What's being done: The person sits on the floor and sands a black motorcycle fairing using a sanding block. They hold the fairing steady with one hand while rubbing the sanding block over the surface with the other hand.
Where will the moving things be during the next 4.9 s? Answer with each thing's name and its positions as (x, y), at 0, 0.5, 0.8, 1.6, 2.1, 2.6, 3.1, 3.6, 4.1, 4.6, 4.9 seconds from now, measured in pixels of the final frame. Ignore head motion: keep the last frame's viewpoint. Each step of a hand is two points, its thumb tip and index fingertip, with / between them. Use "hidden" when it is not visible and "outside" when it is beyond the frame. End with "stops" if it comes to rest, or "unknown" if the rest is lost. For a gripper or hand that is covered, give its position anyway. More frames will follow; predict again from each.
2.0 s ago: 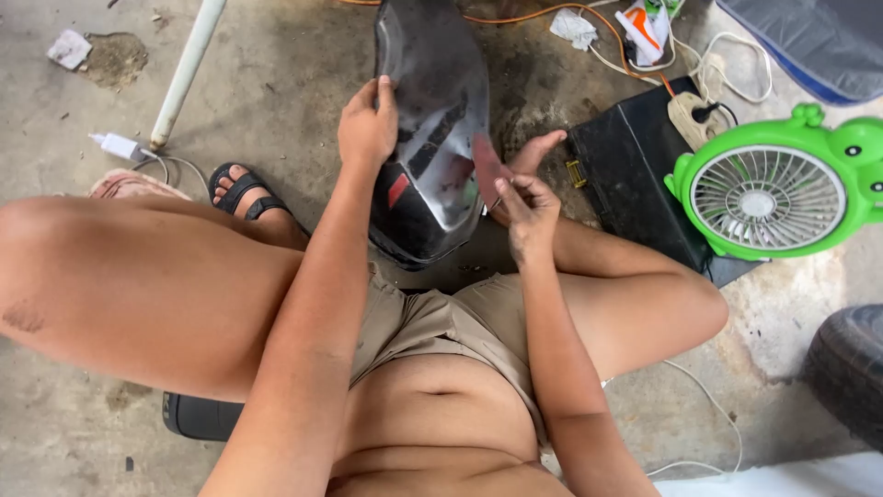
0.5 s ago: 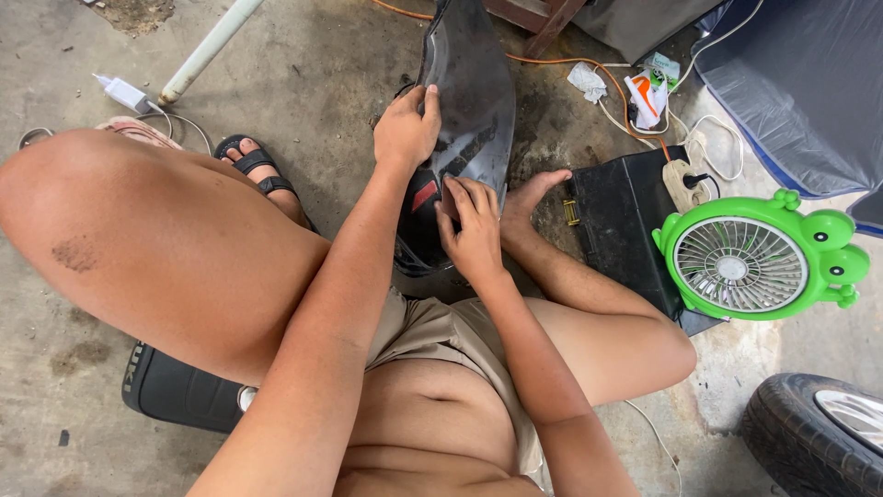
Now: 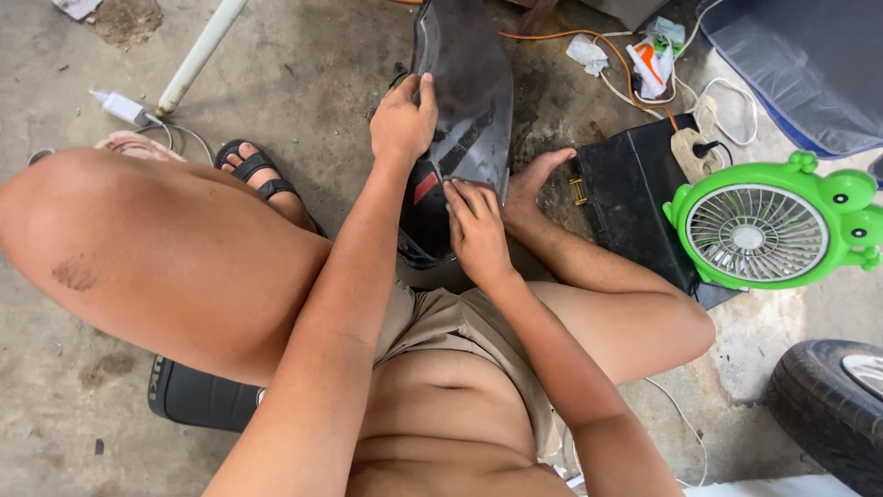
right hand: (449, 208)/(444, 184) (442, 189)/(439, 162) (445, 193)/(441, 164) (448, 186)/(446, 162) (450, 212)/(446, 185) (448, 199)/(444, 173) (456, 203)/(450, 171) (449, 200)/(445, 173) (454, 212)/(448, 184) (451, 197)/(443, 166) (451, 202)/(446, 175)

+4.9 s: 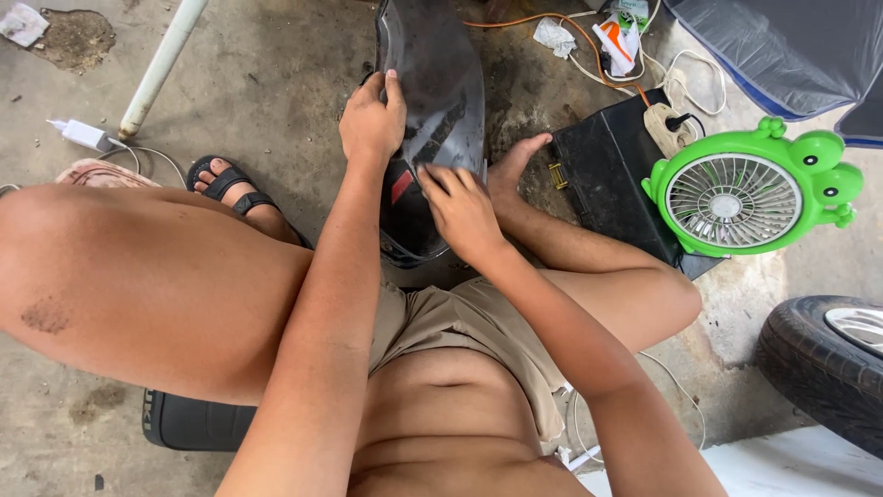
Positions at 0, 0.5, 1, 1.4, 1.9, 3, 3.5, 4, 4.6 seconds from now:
black motorcycle fairing: (436, 117) (434, 117) (437, 122) (433, 121) (426, 121) (429, 89) (428, 111) (428, 96) (420, 116)
reddish-brown sandpaper: hidden hidden hidden (449, 187) (456, 158) (456, 131) (448, 165) (456, 141) (459, 162)
right hand: (429, 195)/(420, 169) (427, 194)/(417, 163) (429, 213)/(423, 187) (412, 214)/(419, 176) (403, 192)/(433, 140) (408, 171)/(427, 119) (410, 200)/(419, 164) (416, 161)/(431, 126) (408, 176)/(437, 141)

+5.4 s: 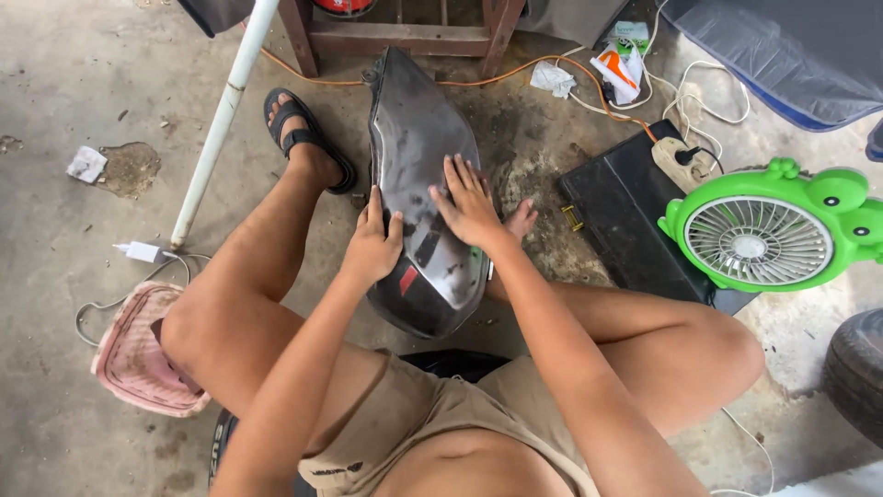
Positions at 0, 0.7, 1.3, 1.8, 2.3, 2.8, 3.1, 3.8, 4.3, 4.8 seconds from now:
black motorcycle fairing: (426, 186) (425, 192) (425, 203) (429, 200) stops
reddish-brown sandpaper: (473, 188) (470, 237) (463, 249) (460, 268) (455, 275) (455, 271) (471, 229) (456, 265) (454, 259) (463, 257)
left hand: (397, 212)/(372, 186) (417, 219)/(375, 191) (408, 228)/(381, 208) (404, 223)/(379, 212) (406, 221)/(380, 211) (405, 221)/(382, 209) (405, 220)/(381, 210) (402, 219)/(379, 210) (397, 219)/(379, 212) (393, 218)/(377, 211)
right hand: (429, 191)/(446, 157) (422, 254)/(444, 209) (411, 272)/(437, 219) (411, 292)/(432, 233) (406, 308)/(424, 245) (409, 302)/(423, 244) (428, 231)/(448, 193) (412, 306)/(424, 241) (412, 297)/(419, 238) (417, 285)/(432, 229)

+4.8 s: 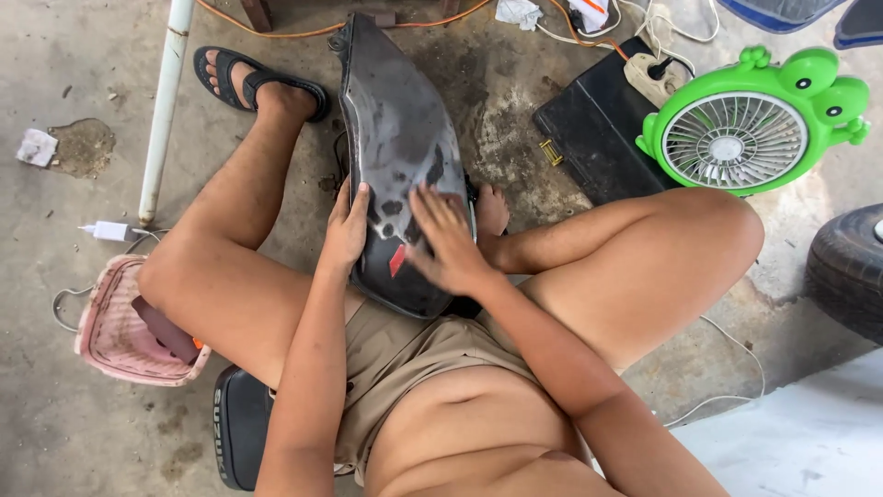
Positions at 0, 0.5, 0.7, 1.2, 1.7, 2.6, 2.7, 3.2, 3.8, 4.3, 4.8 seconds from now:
reddish-brown sandpaper: (446, 211) (454, 207) (452, 197) (438, 234) (446, 202) (450, 193) (468, 192) (479, 179) (464, 168) (448, 178) (443, 186)
right hand: (401, 245)/(410, 186) (422, 219)/(426, 178) (405, 216)/(421, 170) (385, 283)/(398, 214) (405, 236)/(427, 174) (439, 197)/(443, 170) (460, 179)/(453, 167) (490, 184)/(496, 159) (462, 182)/(456, 158) (443, 173)/(434, 164) (431, 193)/(444, 175)

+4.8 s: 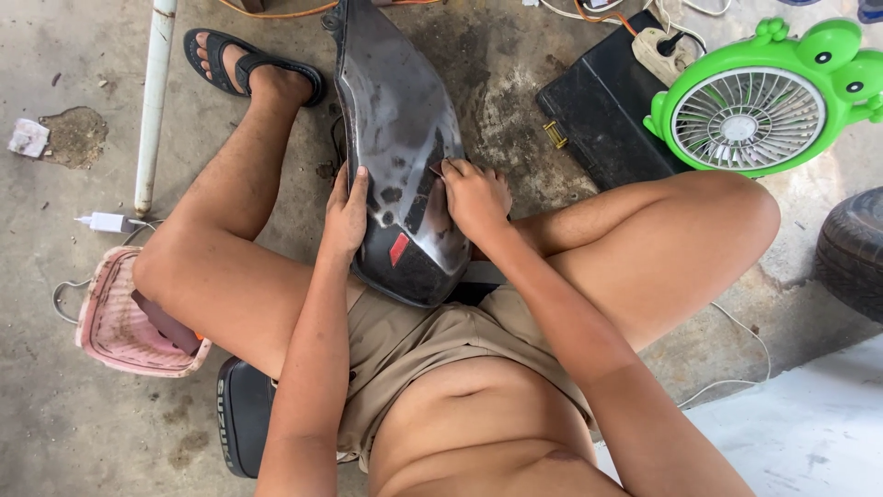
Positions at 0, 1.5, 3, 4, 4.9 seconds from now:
reddish-brown sandpaper: (444, 171) (444, 166) (441, 157) (475, 143) (452, 157)
right hand: (432, 178)/(445, 160) (447, 172)/(446, 144) (452, 174)/(441, 148) (477, 146)/(468, 130) (435, 175)/(445, 152)

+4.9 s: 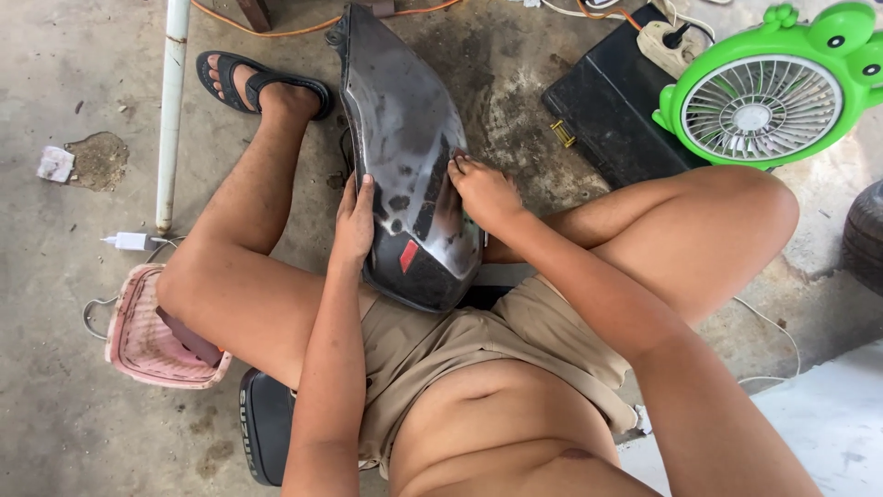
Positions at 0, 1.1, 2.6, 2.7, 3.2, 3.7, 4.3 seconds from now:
right hand: (441, 182)/(451, 158) (461, 187)/(455, 153) (463, 176)/(449, 169) (461, 173)/(448, 166) stops

